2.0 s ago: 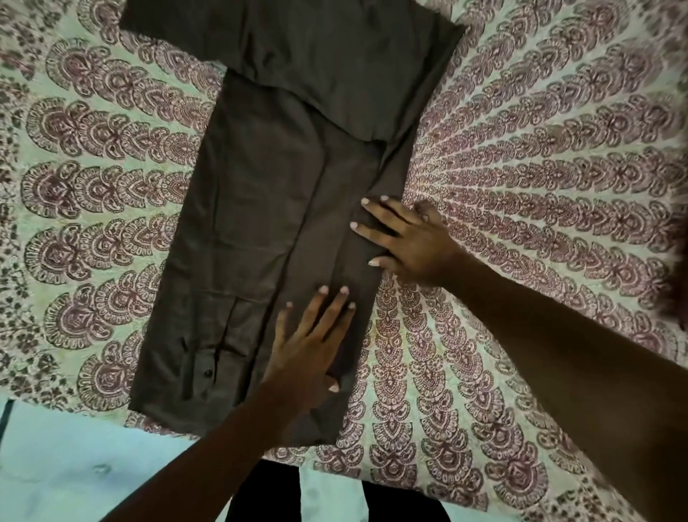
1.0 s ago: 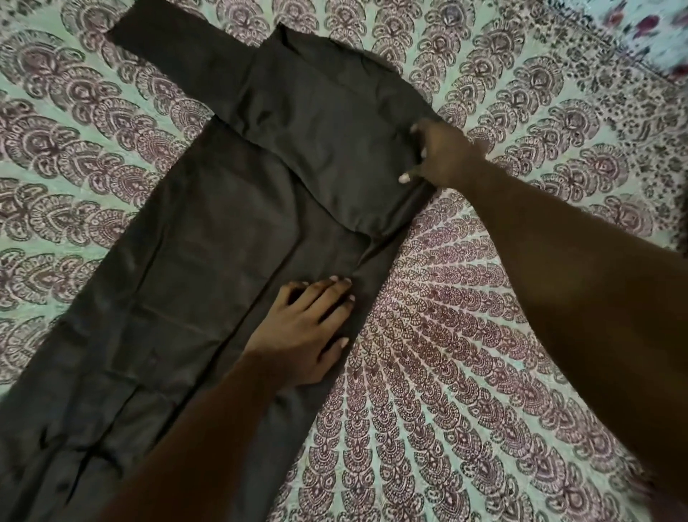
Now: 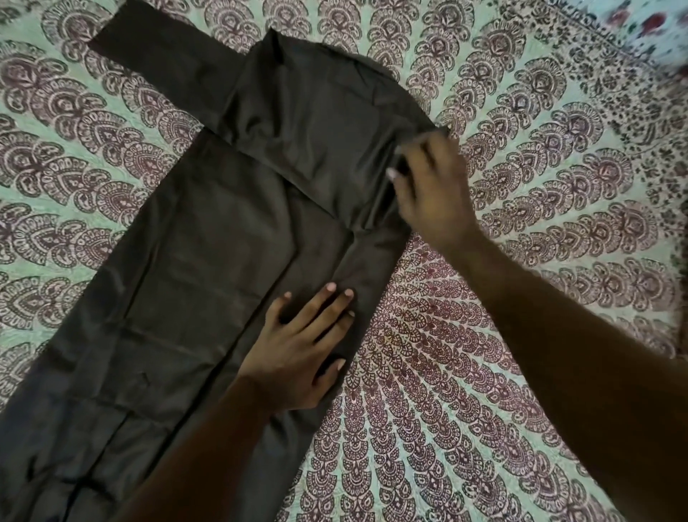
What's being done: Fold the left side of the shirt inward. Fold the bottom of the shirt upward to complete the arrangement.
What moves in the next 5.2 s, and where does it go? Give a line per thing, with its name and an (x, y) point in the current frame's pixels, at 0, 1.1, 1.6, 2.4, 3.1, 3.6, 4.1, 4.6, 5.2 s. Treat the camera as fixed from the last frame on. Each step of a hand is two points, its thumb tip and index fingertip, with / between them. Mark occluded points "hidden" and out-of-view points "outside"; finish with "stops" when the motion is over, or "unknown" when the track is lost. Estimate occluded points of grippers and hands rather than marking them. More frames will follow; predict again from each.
dark brown button-up shirt: (239, 269) (241, 275) (245, 286) (245, 286) (245, 286) (245, 286) (245, 286) (245, 286) (278, 252)
left hand: (337, 357)/(343, 312) (336, 360)/(343, 314) (335, 358)/(343, 312) (262, 493)/(275, 425) (236, 500)/(260, 447) outside (210, 490)/(238, 432) (202, 173)/(197, 133) (137, 52)/(130, 27)
right hand: (396, 169)/(406, 154) (394, 195)/(401, 189) (402, 154)/(423, 123) (310, 342)/(337, 292) outside (231, 521)/(261, 456) (283, 452)/(293, 417) (290, 225)/(306, 202) (260, 155)/(288, 168)

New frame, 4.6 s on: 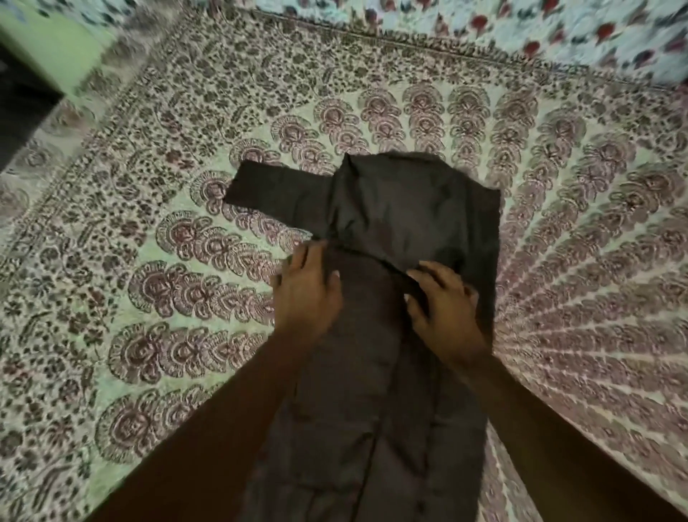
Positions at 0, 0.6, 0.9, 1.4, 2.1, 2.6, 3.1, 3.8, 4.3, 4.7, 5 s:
dark brown button-up shirt: (387, 350) (389, 321) (384, 330) (381, 372) (372, 385) (375, 368) (378, 360) (378, 340) (383, 329) (386, 330) (381, 324)
left hand: (335, 275)/(324, 246) (263, 199)/(254, 184) (334, 192)/(338, 174) (409, 480)/(418, 455) outside outside (383, 424)/(382, 413) (407, 309)/(406, 307) (460, 211)/(459, 209) (484, 199)/(487, 194) (488, 191)/(492, 199)
right hand: (409, 298)/(411, 276) (364, 248)/(382, 251) (389, 219)/(373, 238) (469, 356)/(464, 341) (435, 490)/(445, 488) (430, 516)/outside (453, 436)/(476, 427) (475, 258)/(497, 251) (483, 226)/(479, 240) (465, 237)/(469, 237) (478, 234)/(480, 242)

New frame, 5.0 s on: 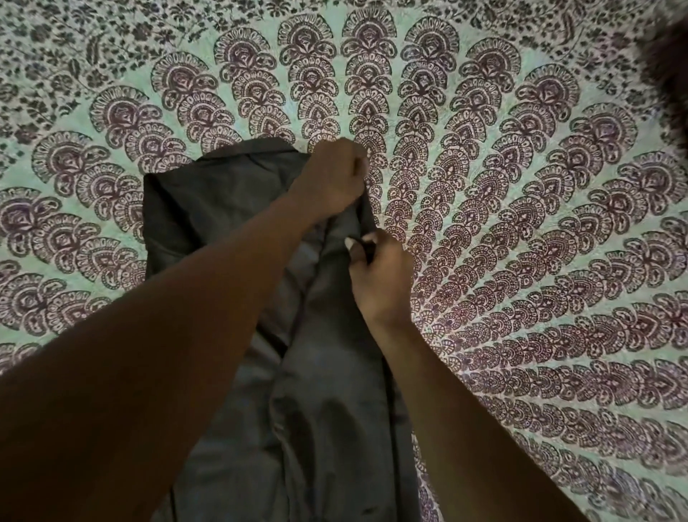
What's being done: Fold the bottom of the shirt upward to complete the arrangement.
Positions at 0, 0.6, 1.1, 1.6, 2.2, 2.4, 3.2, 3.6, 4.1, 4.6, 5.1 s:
dark brown button-up shirt: (285, 366) (284, 370) (284, 370) (280, 391) (281, 411) (278, 422) (270, 452) (265, 479) (265, 484) (267, 463) (267, 463)
left hand: (349, 174)/(360, 180) (344, 180)/(357, 170) (343, 218)/(338, 203) (325, 308)/(310, 280) (290, 383)/(272, 346) (279, 421)/(250, 382) outside outside outside outside outside
right hand: (353, 235)/(360, 242) (338, 253)/(361, 264) (334, 291)/(369, 289) (342, 351)/(388, 359) (349, 484)/(358, 439) (356, 500)/(371, 477) outside outside outside outside/(336, 517) outside

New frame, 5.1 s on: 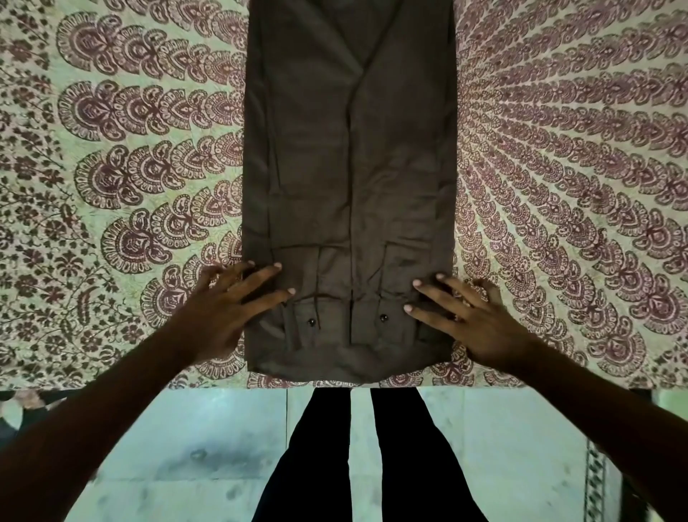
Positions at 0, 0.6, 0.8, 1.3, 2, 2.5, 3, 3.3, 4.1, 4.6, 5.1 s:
dark brown button-up shirt: (349, 135) (355, 130) (354, 93) (356, 77) (357, 67) (357, 67) (357, 67) (356, 76) outside outside outside
left hand: (223, 345)/(281, 289) (269, 263)/(301, 260) (294, 183)/(303, 176) (278, 138)/(265, 148) (330, 153)/(314, 102) (334, 169)/(315, 112) (334, 159)/(318, 115) (285, 237)/(287, 197) outside outside outside
right hand: (473, 323)/(413, 300) (430, 299)/(403, 268) (433, 209)/(424, 186) (437, 137)/(441, 140) (355, 158)/(360, 116) (362, 177)/(362, 131) (406, 181)/(415, 132) (422, 236)/(410, 193) outside outside outside

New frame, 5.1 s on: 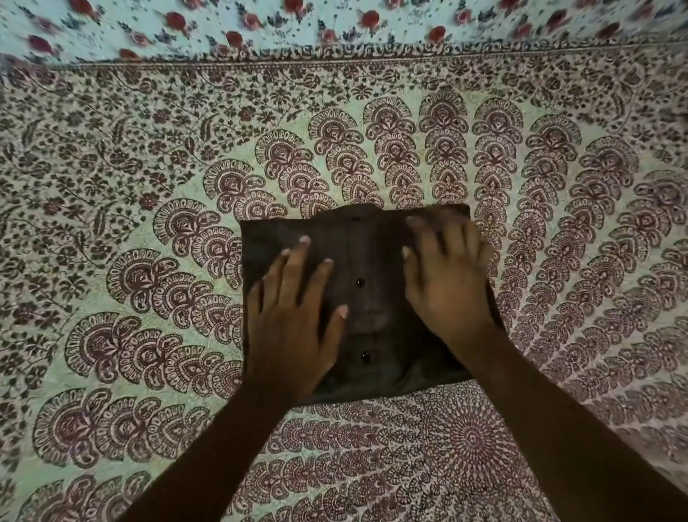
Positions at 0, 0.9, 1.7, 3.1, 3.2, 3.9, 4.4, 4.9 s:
dark brown button-up shirt: (363, 303) (363, 303) (361, 308) outside outside outside outside outside
left hand: (341, 305)/(324, 261) (324, 318)/(283, 275) (306, 332)/(285, 332) outside outside outside outside outside
right hand: (410, 251)/(418, 221) (418, 323)/(446, 268) (371, 301)/(365, 292) unknown

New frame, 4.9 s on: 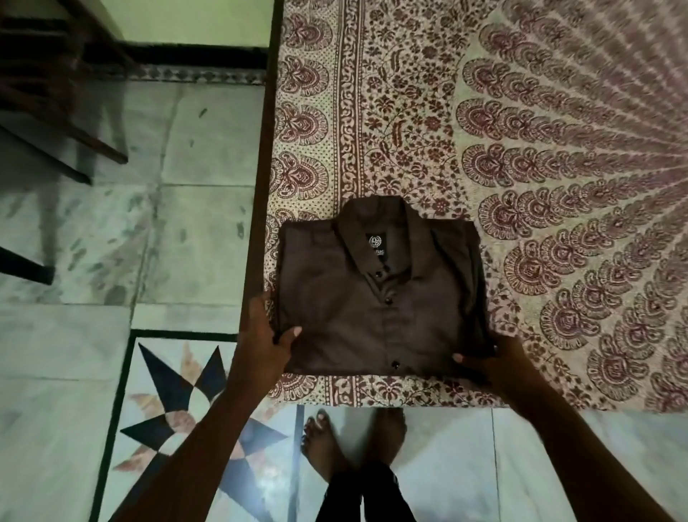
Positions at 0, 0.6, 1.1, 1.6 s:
left hand: (299, 328)/(271, 297) (300, 256)/(283, 252) (334, 270)/(312, 240) (360, 323)/(321, 278)
right hand: (455, 362)/(464, 340) (446, 252)/(459, 255) (459, 251)/(475, 230) (417, 314)/(442, 274)

